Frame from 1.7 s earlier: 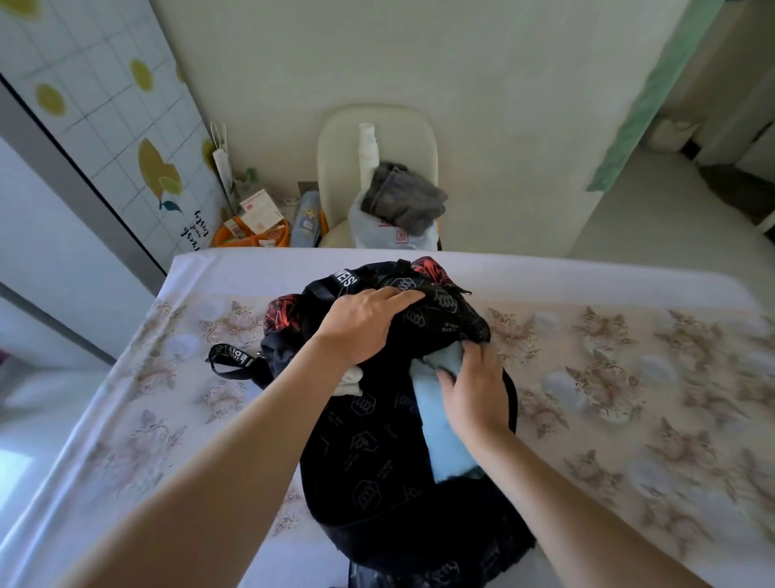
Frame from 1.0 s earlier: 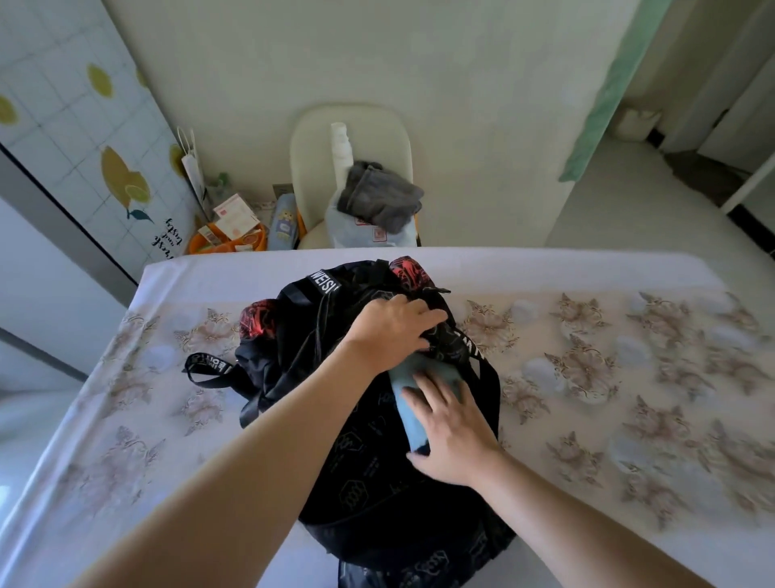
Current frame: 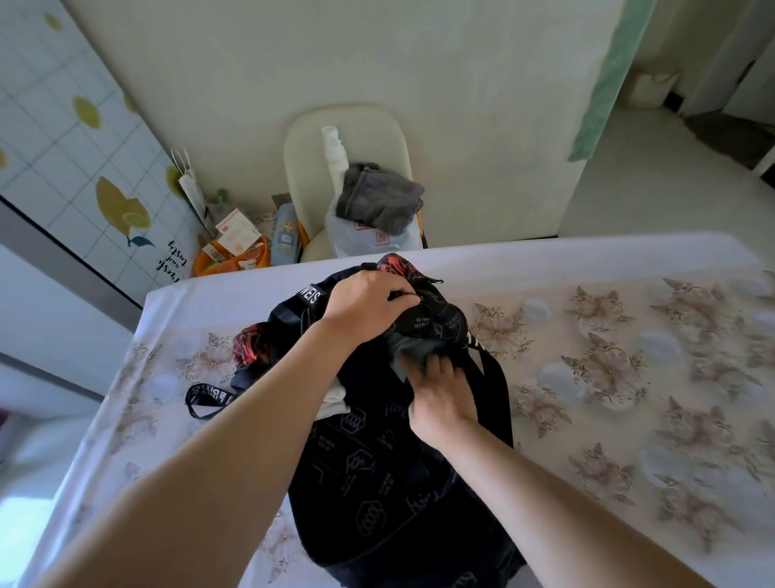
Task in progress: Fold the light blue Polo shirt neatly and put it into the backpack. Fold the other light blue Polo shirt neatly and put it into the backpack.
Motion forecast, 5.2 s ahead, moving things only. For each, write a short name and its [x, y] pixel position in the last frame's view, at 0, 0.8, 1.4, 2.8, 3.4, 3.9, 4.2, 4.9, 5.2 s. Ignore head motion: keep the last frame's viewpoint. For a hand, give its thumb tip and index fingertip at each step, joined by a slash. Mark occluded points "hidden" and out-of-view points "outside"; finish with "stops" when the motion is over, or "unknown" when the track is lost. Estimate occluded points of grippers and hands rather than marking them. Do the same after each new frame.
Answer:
folded light blue polo shirt: [412, 354] hidden hidden hidden hidden [423, 364] stops
light blue polo shirt with striped trim: hidden hidden outside hidden outside outside outside outside [765, 476]
black patterned backpack: [375, 430] [595, 444] stops
left hand: [417, 292]/[415, 294] [549, 329]/[545, 307] outside outside outside [669, 412]/[681, 405] [758, 474]/[762, 433] [605, 436]/[615, 437] [579, 478]/[547, 438]
right hand: [415, 403]/[410, 351] [583, 427]/[574, 393] outside outside outside outside outside [702, 390]/[677, 382] [645, 399]/[608, 350]

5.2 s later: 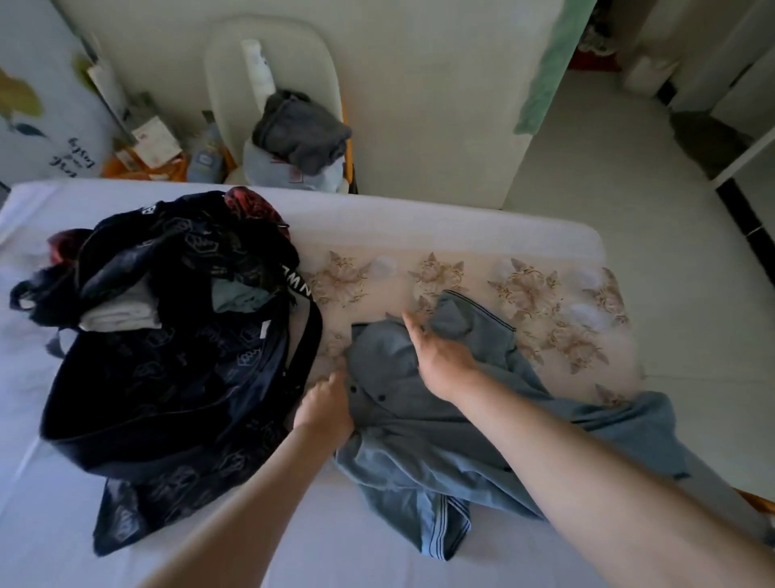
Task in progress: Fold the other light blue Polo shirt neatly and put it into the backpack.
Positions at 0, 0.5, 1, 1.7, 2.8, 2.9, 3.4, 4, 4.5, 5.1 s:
light blue polo shirt with striped trim: [466, 430] [477, 436] [488, 436] [570, 435] hidden hidden [417, 524] [444, 386] [451, 356] [458, 364]
left hand: [343, 415]/[335, 379] [370, 406]/[378, 396] [359, 381]/[355, 346] [411, 212]/[443, 190] unknown
right hand: [429, 359]/[408, 311] [464, 393]/[453, 381] [439, 393]/[448, 377] [590, 220]/[594, 230] unknown

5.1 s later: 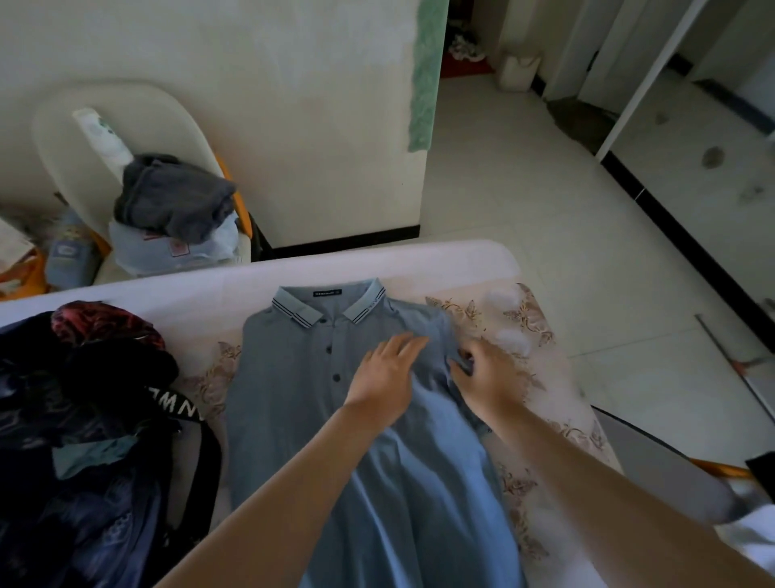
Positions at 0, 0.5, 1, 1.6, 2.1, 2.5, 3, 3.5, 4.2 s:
light blue polo shirt with striped trim: [381, 467] [376, 469] [396, 462] [401, 459] [382, 465] [396, 464] [391, 464] [349, 467] [374, 458]
left hand: [400, 368]/[423, 330] [394, 383]/[394, 376] [440, 317]/[454, 295] [341, 379]/[347, 350] [290, 395]/[300, 364] [315, 411]/[314, 398] [276, 414]/[300, 401] [181, 421]/[176, 409] [281, 435]/[262, 393]
right hand: [452, 363]/[458, 364] [445, 400]/[436, 387] [546, 370]/[558, 354] [452, 386]/[458, 352] [330, 368]/[284, 332] [383, 365]/[386, 359] [353, 369]/[354, 369] [267, 343]/[256, 314] [353, 392]/[354, 348]

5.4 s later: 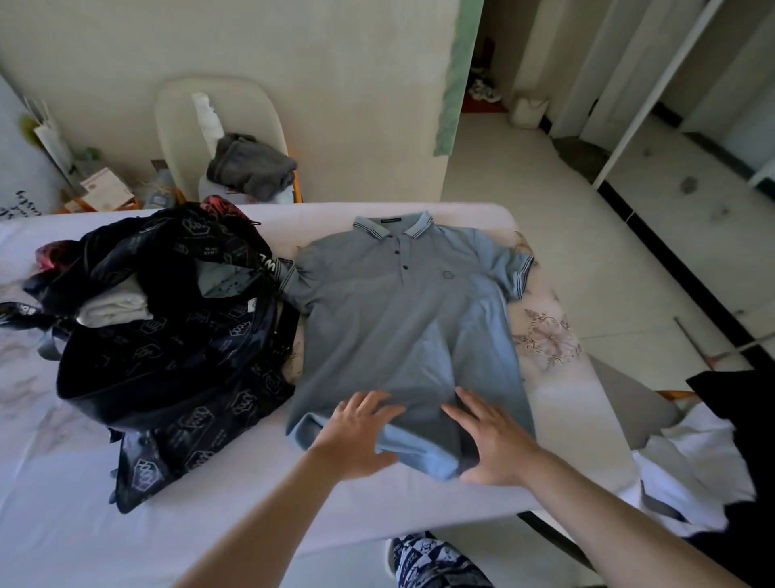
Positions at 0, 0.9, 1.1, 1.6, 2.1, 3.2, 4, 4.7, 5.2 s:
light blue polo shirt with striped trim: [409, 339] [411, 296] [404, 288] [398, 290] [400, 284] [397, 265] [417, 351] [423, 357] [432, 358]
left hand: [394, 452]/[403, 406] [362, 250]/[359, 233] [372, 292]/[390, 289] [317, 292]/[319, 288] [350, 304]/[344, 312] [323, 318]/[337, 310] [413, 388]/[424, 380] [466, 399]/[472, 387] [443, 316]/[451, 294]
right hand: [457, 473]/[446, 400] [461, 240]/[465, 224] [445, 278]/[426, 260] [423, 283]/[409, 281] [439, 253]/[449, 260] [448, 310]/[434, 308] [532, 390]/[528, 367] [544, 388]/[537, 368] [490, 313]/[488, 315]

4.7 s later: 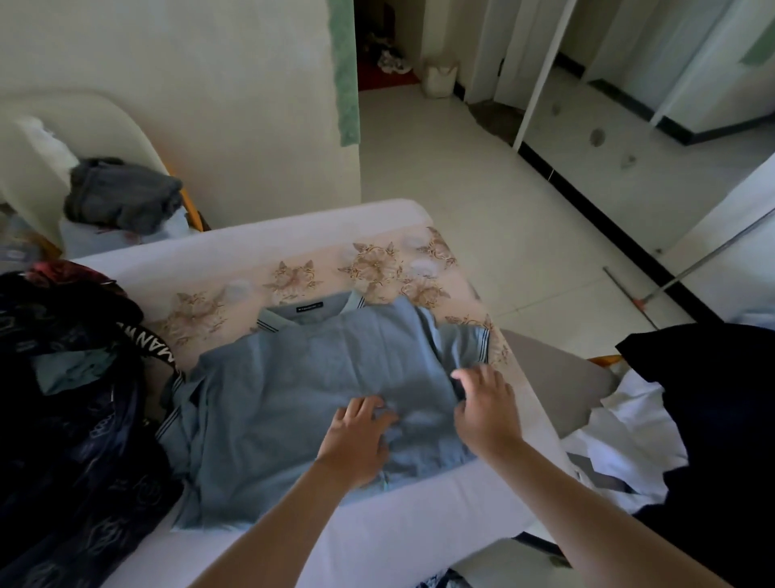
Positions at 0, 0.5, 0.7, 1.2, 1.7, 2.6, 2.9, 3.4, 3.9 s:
light blue polo shirt with striped trim: [333, 406] [345, 403] [341, 404] [330, 409] [329, 407] [329, 406] [331, 408] [357, 391] [351, 394]
left hand: [385, 447]/[394, 426] [349, 352]/[355, 323] [344, 359]/[351, 299] [335, 475]/[349, 471] [295, 437]/[323, 401] [314, 475]/[324, 458] [312, 389]/[320, 390] [343, 297]/[348, 280] [290, 371]/[283, 358]
right hand: [469, 411]/[458, 389] [404, 334]/[403, 335] [390, 372]/[366, 374] [397, 421]/[391, 426] [347, 443]/[351, 440] [390, 459]/[378, 449] [391, 396]/[382, 402] [432, 282]/[428, 277] [398, 338]/[387, 306]

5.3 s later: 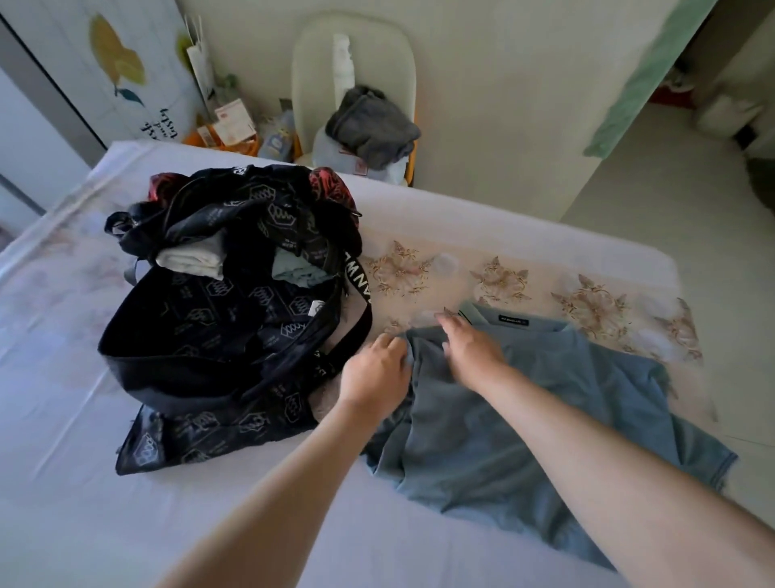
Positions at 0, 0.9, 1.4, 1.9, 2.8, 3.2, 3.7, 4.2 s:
light blue polo shirt with striped trim: [527, 430] [526, 418] [537, 426] [510, 439] [532, 453] [530, 458] [522, 468] [520, 457]
left hand: [409, 357]/[401, 355] [391, 315]/[395, 303] [371, 403]/[372, 415] [329, 474]/[329, 445] [477, 541]/[482, 539] [362, 487]/[335, 488] [358, 508]/[362, 464] [463, 385]/[489, 347]
right hand: [449, 342]/[439, 314] [473, 337]/[468, 299] [461, 458]/[474, 458] [496, 508]/[500, 481] outside/[709, 582] [477, 558]/[476, 531] [489, 545]/[491, 543] [606, 418]/[600, 401]

